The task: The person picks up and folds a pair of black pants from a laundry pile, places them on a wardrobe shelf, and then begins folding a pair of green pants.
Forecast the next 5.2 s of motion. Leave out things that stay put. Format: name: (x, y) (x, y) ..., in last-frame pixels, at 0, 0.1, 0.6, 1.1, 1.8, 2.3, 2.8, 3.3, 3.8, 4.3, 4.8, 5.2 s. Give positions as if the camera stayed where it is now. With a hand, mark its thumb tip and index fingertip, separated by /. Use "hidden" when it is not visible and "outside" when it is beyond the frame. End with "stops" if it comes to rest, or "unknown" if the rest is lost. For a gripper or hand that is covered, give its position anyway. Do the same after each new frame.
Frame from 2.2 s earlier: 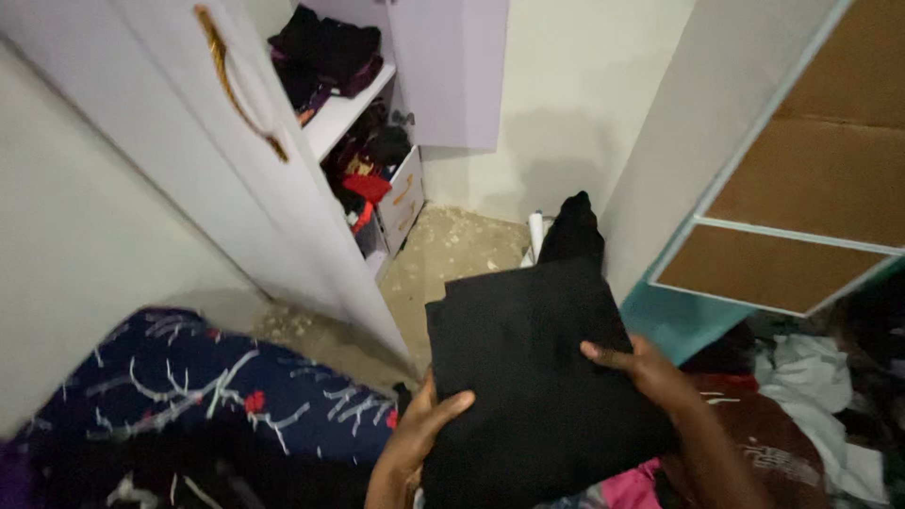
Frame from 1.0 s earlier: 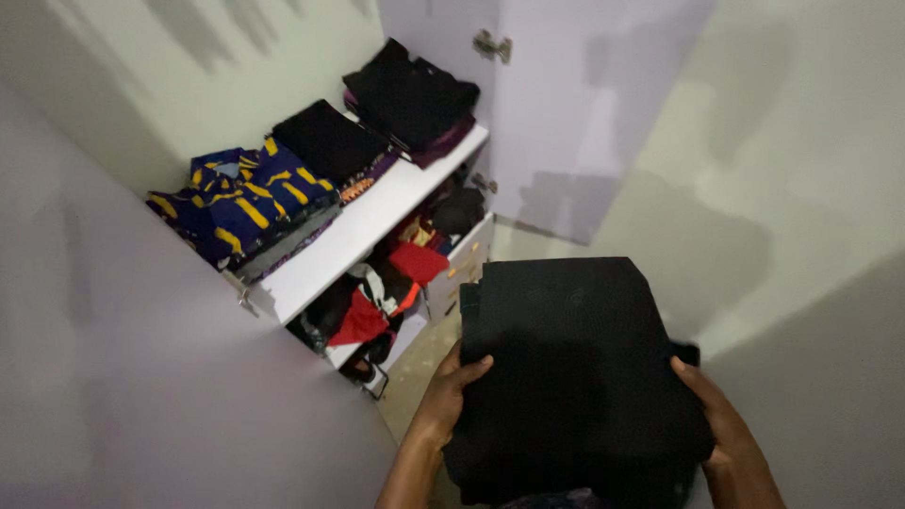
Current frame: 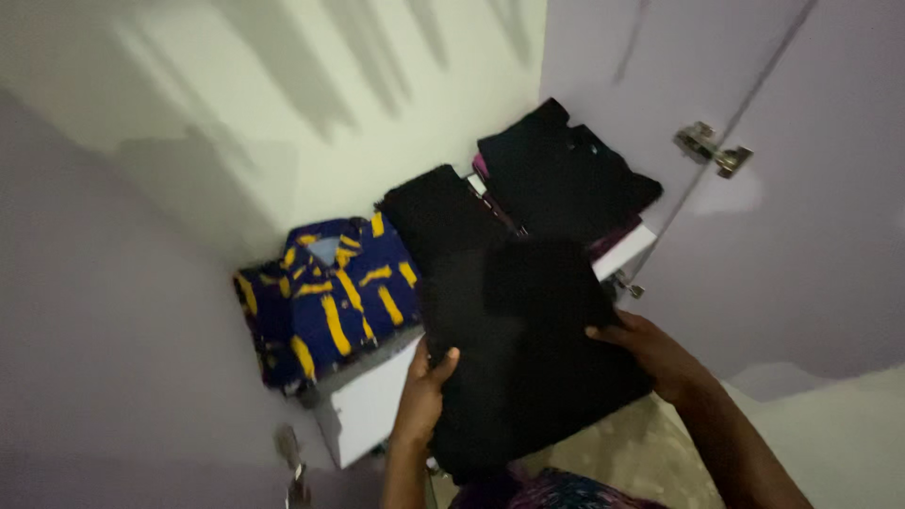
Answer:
folded black pants: (526, 351) (497, 334) (395, 317) (401, 300) (408, 321) (402, 378) (407, 397) (407, 397) hidden hidden hidden hidden
left hand: (457, 346)/(445, 323) (432, 332)/(413, 315) (337, 332)/(311, 324) (351, 300)/(332, 292) (357, 332)/(336, 322) (318, 503)/(319, 483) outside outside unknown
right hand: (586, 325)/(612, 319) (556, 307)/(571, 304) (454, 286)/(464, 275) (436, 280)/(451, 267) (442, 327)/(462, 288) (426, 430)/(419, 402) outside outside outside outside outside outside

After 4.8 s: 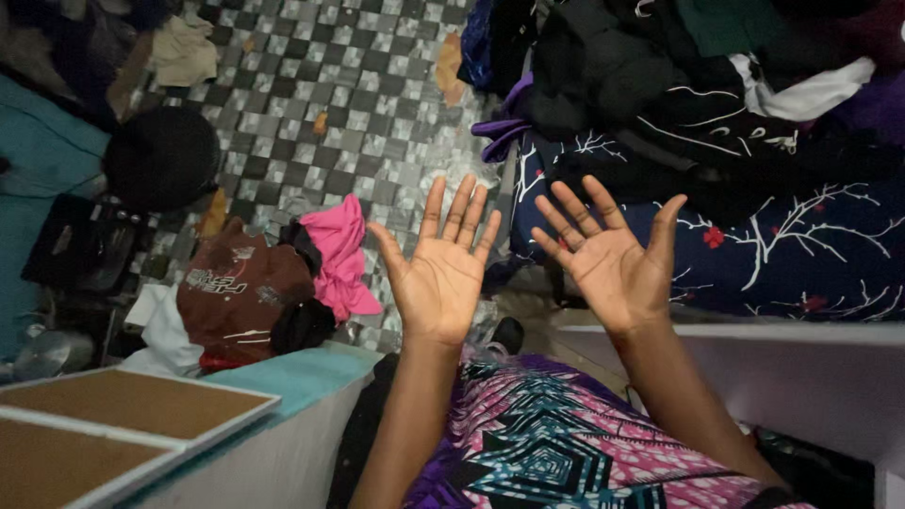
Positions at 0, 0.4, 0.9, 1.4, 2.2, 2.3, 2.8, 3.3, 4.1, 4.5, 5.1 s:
left hand: (367, 224)/(445, 177) (376, 204)/(454, 164) (383, 215)/(451, 180) (414, 189)/(474, 166) outside outside outside outside outside/(749, 3) outside/(837, 58) (776, 65)/(791, 99)
right hand: (686, 201)/(585, 182) (683, 211)/(590, 194) (711, 216)/(608, 192) (696, 201)/(595, 178) outside outside (775, 17)/outside (715, 104)/(685, 62) (776, 287)/(777, 220) (831, 332)/(811, 266) (774, 250)/(751, 242)

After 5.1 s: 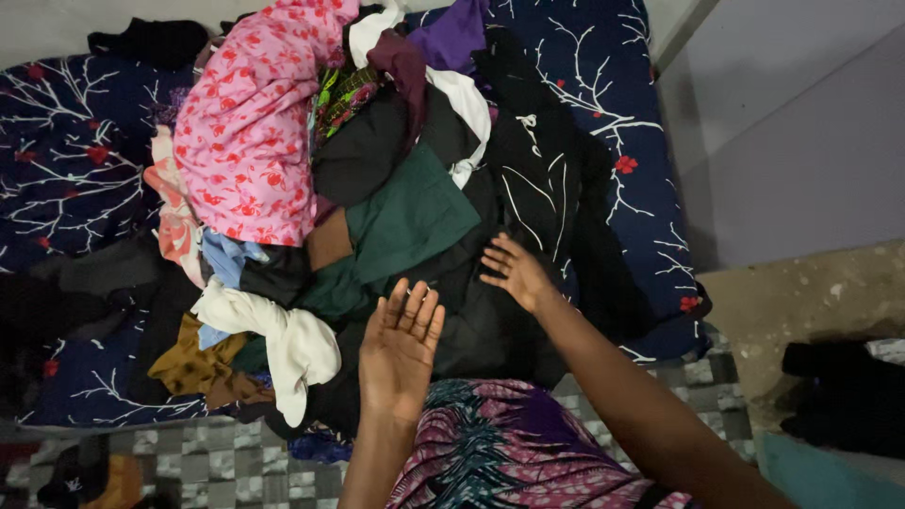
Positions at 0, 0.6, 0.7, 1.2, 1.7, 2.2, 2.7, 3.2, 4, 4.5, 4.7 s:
dark green pants: (399, 226) (399, 226) (399, 226) (400, 222) (404, 223) (406, 240) (391, 291) (419, 349) (571, 373) (589, 360) (548, 358)
left hand: (379, 304)/(406, 284) (353, 317)/(372, 298) (351, 315)/(370, 296) (361, 268)/(381, 253) (351, 274)/(370, 259) (343, 270)/(361, 253) (390, 305)/(405, 290) (439, 329)/(408, 287) (518, 317)/(529, 274) (525, 374)/(506, 359) (531, 386)/(512, 368)
right hand: (508, 235)/(494, 236) (464, 228)/(478, 222) (466, 226)/(480, 219) (458, 215)/(475, 205) (463, 221)/(472, 219) (471, 249)/(475, 260) (502, 283)/(506, 290) (535, 239)/(539, 233) (683, 285)/(657, 263) (771, 254)/(741, 240) (693, 255)/(666, 248)

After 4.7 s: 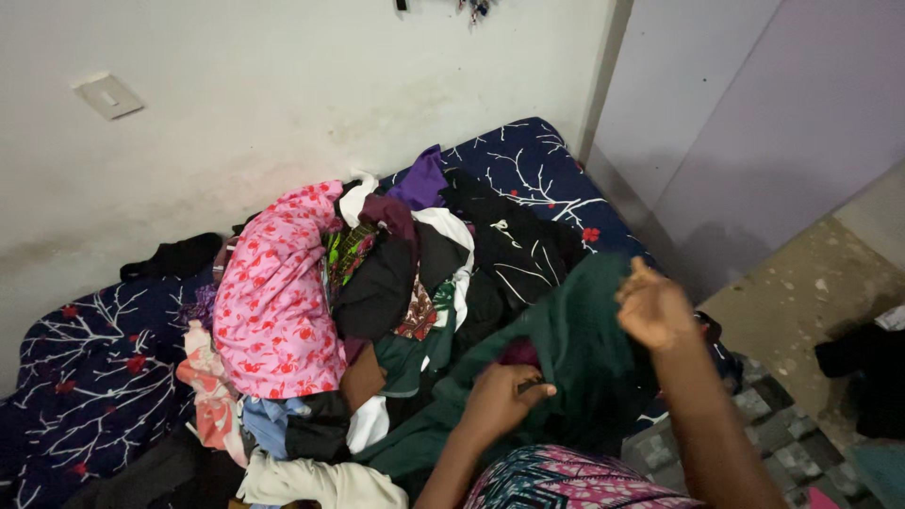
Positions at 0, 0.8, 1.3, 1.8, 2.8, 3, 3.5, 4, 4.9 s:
dark green pants: (559, 365) (503, 396) (506, 404) (492, 404) (476, 401) (473, 402) (479, 393) (470, 402) (473, 380)
left hand: (555, 394)/(537, 391) (499, 330)/(503, 354) (500, 333)/(487, 342) (447, 331)/(438, 341) (434, 329)/(430, 337) (432, 330)/(432, 336) (441, 328)/(444, 317) (422, 330)/(452, 336) (470, 324)/(472, 325)
right hand: (641, 264)/(622, 266) (505, 355)/(507, 334) (504, 351)/(513, 351) (499, 358)/(515, 353) (494, 386)/(504, 373) (495, 385)/(504, 369) (516, 363)/(526, 361) (531, 360)/(537, 357) (522, 365)/(519, 305)

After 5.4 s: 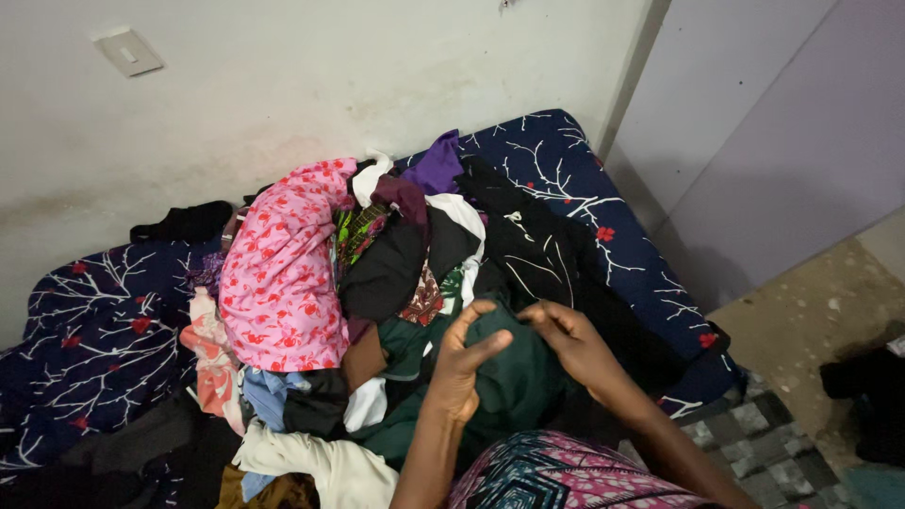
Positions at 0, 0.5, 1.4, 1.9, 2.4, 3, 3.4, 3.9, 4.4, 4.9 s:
dark green pants: (502, 385) (505, 379) (505, 380) (508, 386) (514, 389) (518, 394) (521, 394) (517, 395) (517, 381) (518, 366)
left hand: (504, 336)/(494, 310) (513, 338)/(496, 334) (486, 313)/(483, 316) (500, 315)/(497, 329) (516, 324)/(503, 329) (518, 332)/(502, 331) (521, 329)/(516, 316) (515, 342)/(510, 341) (518, 344)/(511, 334) (528, 336)/(522, 329)
right hand: (529, 319)/(515, 322) (530, 312)/(526, 316) (533, 318)/(530, 311) (526, 328)/(521, 318) (526, 333)/(521, 321) (525, 338)/(520, 329) (526, 334)/(524, 329) (525, 343)/(521, 336) (522, 346)/(524, 342) (527, 334)/(529, 329)

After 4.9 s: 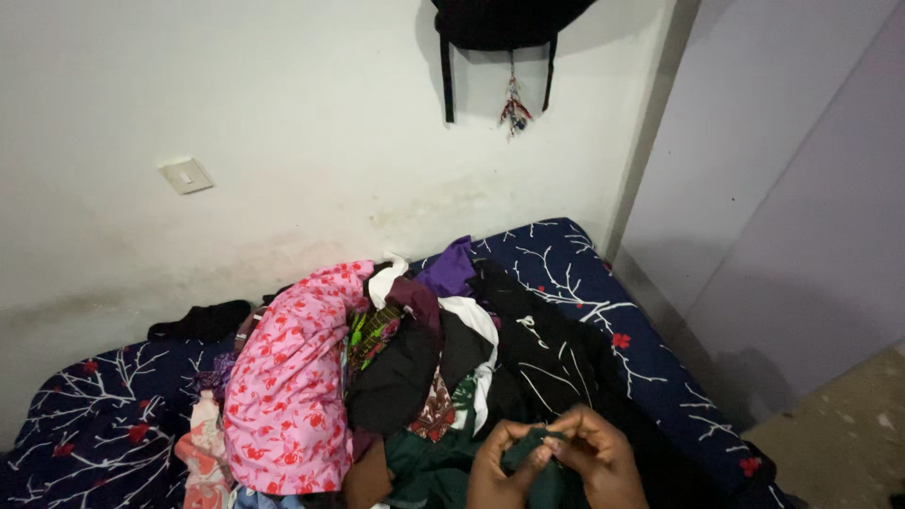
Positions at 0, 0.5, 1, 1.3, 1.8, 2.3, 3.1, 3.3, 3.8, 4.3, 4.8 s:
dark green pants: (540, 481) (534, 473) (520, 471) (535, 480) (546, 489) (570, 493) (551, 478) (547, 473) (545, 450) (544, 457) (541, 462)
left hand: (549, 446)/(543, 437) (534, 447)/(519, 447) (533, 441)/(524, 435) (534, 451)/(539, 439) (542, 470)/(548, 445) (533, 468)/(511, 476) (503, 465)/(504, 467) (487, 426)/(490, 425) (479, 383)/(484, 379) (502, 385)/(507, 383) (524, 372)/(528, 367)
right hand: (548, 443)/(550, 437) (543, 453)/(537, 442) (542, 452)/(539, 457) (541, 438)/(542, 448) (545, 466)/(518, 446) (568, 421)/(569, 424) (604, 383)/(601, 401) (613, 387)/(609, 397) (639, 354)/(628, 357) (638, 357)/(630, 355) (592, 365)/(589, 366)

